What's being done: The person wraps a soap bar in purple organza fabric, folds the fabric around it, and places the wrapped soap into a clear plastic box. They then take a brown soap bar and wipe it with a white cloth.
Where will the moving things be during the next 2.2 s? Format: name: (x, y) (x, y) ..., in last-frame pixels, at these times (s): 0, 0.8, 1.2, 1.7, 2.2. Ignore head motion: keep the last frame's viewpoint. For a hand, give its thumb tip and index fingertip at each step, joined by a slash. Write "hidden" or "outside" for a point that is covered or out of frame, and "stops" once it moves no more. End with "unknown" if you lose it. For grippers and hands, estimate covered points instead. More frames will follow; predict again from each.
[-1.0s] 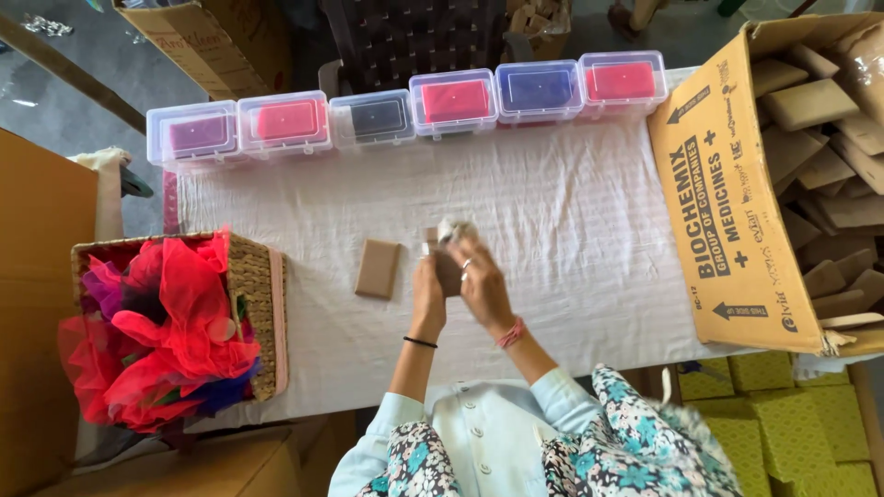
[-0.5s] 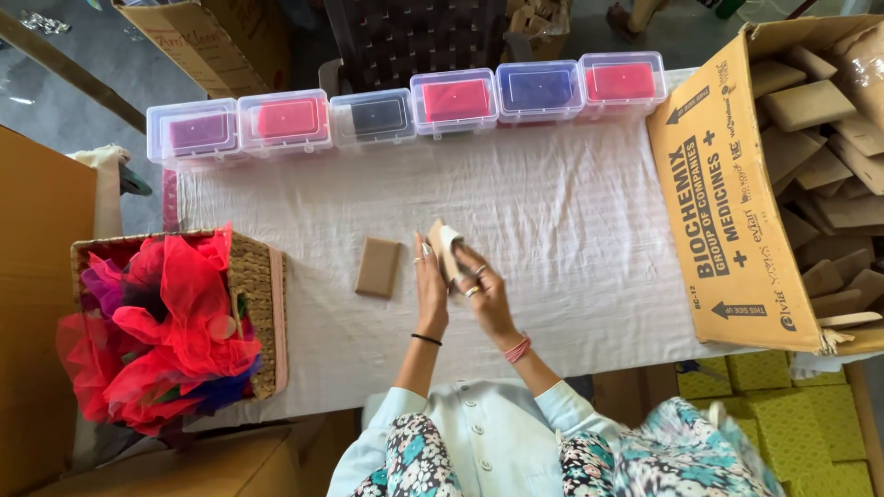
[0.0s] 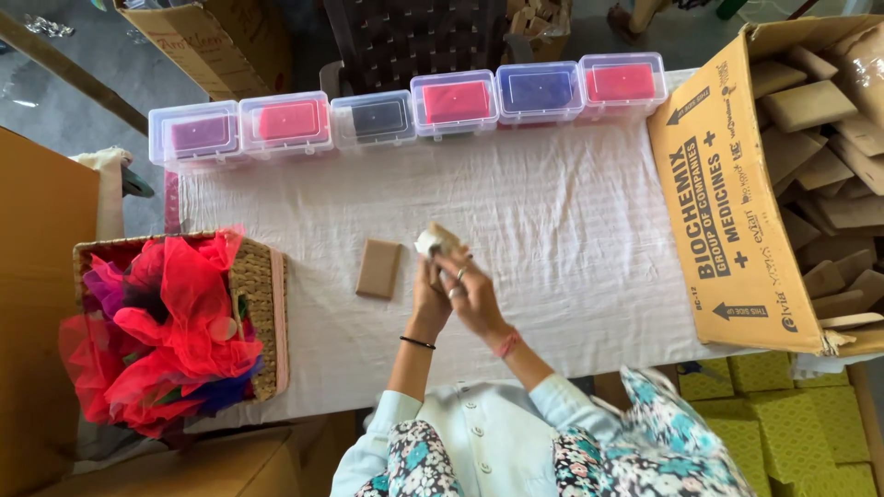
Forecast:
brown soap bar: (443, 244) (451, 269) (430, 238) (435, 249) (460, 262)
white cloth: (427, 243) (451, 226) (452, 259) (455, 256) (465, 221)
left hand: (422, 250)/(448, 238) (438, 256)/(455, 256) (411, 238)/(430, 235) (416, 250)/(432, 243) (443, 250)/(466, 250)
right hand: (451, 277)/(437, 258) (466, 257)/(450, 235) (470, 289)/(444, 275) (476, 277)/(453, 266) (480, 262)/(467, 228)

